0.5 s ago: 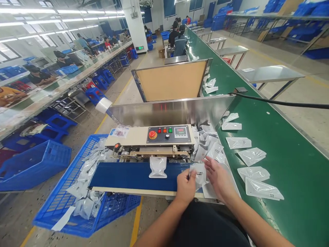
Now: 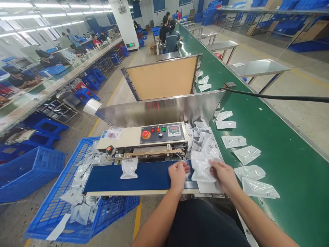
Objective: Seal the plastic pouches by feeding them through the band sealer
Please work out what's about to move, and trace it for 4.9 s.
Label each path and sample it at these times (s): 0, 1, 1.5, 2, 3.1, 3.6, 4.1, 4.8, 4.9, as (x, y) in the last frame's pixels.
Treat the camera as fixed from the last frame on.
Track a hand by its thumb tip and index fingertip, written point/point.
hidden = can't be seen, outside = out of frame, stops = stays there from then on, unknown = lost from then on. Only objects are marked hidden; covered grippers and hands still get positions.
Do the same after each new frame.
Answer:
white plastic pouch: (203, 167) (184, 165) (157, 168) (157, 168) hidden hidden hidden hidden hidden
white plastic pouch: hidden hidden (207, 144) (203, 173) (159, 165) (145, 175) (145, 175) hidden hidden
bunch of white plastic pouches: hidden hidden hidden hidden hidden hidden (293, 230) (209, 199) (211, 190)
left hand: (182, 158)/(184, 166) (178, 158)/(178, 168) (179, 171)/(181, 168) (197, 167)/(199, 177) (152, 171)/(151, 167) (193, 195)/(191, 191) (200, 207)/(196, 201) (193, 172)/(196, 181) (190, 166)/(193, 170)
right hand: (208, 158)/(211, 163) (188, 157)/(191, 161) (211, 146)/(215, 150) (206, 166)/(206, 170) unknown

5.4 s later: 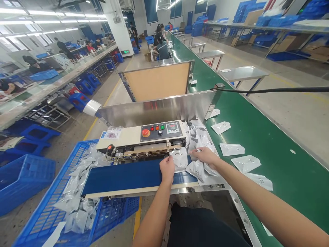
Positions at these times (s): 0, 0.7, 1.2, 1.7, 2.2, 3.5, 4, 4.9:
bunch of white plastic pouches: (199, 169) (203, 174) (214, 169) (206, 178) hidden hidden hidden hidden
white plastic pouch: (179, 159) (145, 164) (145, 164) (145, 164) hidden hidden hidden hidden
white plastic pouch: hidden (193, 166) (191, 159) (167, 162) (167, 162) hidden hidden hidden
white plastic pouch: hidden hidden hidden hidden (200, 166) (168, 160) hidden hidden
bunch of white plastic pouches: hidden hidden hidden hidden hidden outside outside (260, 179)
left hand: (172, 153)/(174, 156) (187, 162)/(189, 161) (183, 152)/(184, 163) (188, 168)/(188, 163) (193, 162)/(194, 163) (192, 152)/(189, 149) (231, 168)/(226, 169) (209, 170)/(206, 166)
right hand: (188, 152)/(193, 154) (197, 161)/(197, 161) (193, 152)/(201, 157) (193, 158)/(190, 157) (204, 164)/(201, 164) outside outside (263, 187)/(259, 189)

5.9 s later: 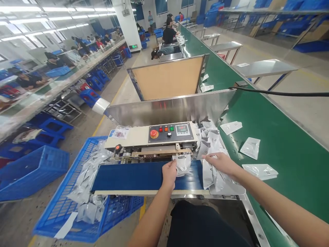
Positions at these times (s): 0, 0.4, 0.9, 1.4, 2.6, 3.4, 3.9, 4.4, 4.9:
bunch of white plastic pouches: (213, 177) (215, 180) (221, 185) (211, 175) (218, 173) hidden hidden hidden hidden
white plastic pouch: (182, 165) (162, 167) (162, 167) (162, 167) hidden hidden hidden hidden hidden
white plastic pouch: hidden (197, 167) (205, 171) (186, 166) (125, 169) hidden hidden hidden hidden
white plastic pouch: hidden hidden hidden hidden (186, 164) (146, 166) (146, 166) hidden hidden
white plastic pouch: hidden hidden hidden hidden hidden (216, 179) (202, 168) (181, 176) (181, 176)
left hand: (176, 158)/(177, 163) (199, 169)/(199, 166) (199, 163)/(202, 172) (176, 160)/(176, 162) (176, 160)/(177, 163) (203, 165)/(205, 169) (193, 158)/(193, 162) (164, 162)/(158, 158) (235, 196)/(225, 189)
right hand: (204, 157)/(208, 161) (204, 157)/(202, 158) (209, 164)/(211, 168) (200, 156)/(204, 163) (197, 155)/(201, 159) (212, 168)/(207, 168) (207, 158)/(207, 162) (238, 198)/(232, 202) unknown

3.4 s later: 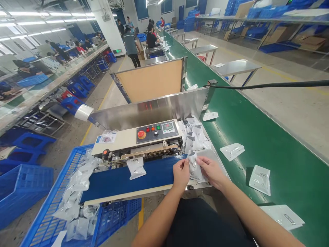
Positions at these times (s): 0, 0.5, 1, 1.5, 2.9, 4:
white plastic pouch: (195, 166) (186, 159) (168, 170) (168, 170) hidden hidden
left hand: (189, 158)/(192, 162) (180, 153)/(182, 157) (154, 161)/(149, 158) (216, 180)/(209, 176) (198, 172)/(195, 164) (169, 163)/(166, 159)
right hand: (195, 159)/(193, 161) (193, 151)/(194, 156) (221, 183)/(218, 188) unknown

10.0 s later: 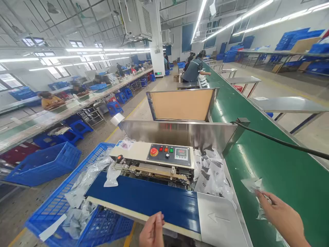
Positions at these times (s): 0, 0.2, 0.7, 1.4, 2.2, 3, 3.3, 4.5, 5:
bunch of white plastic pouches: (257, 194) (245, 203) (220, 236) (223, 235) (226, 234) hidden hidden hidden hidden
white plastic pouch: hidden hidden (204, 212) (177, 194) (138, 182) (138, 182) hidden hidden hidden
white plastic pouch: hidden hidden hidden hidden (199, 200) (142, 182) (142, 182) (142, 182) hidden
white plastic pouch: hidden hidden hidden hidden hidden (202, 206) (206, 205) (194, 200) (194, 200)
left hand: (164, 213)/(166, 212) (194, 208)/(193, 198) (198, 199)/(204, 206) (174, 192)/(173, 187) (195, 190)/(194, 195) (190, 198)/(197, 208) (195, 194)/(195, 205) (117, 164)/(116, 161) (96, 197)/(104, 183)
right hand: (258, 191)/(258, 198) (241, 198)/(248, 207) (208, 206)/(211, 211) unknown

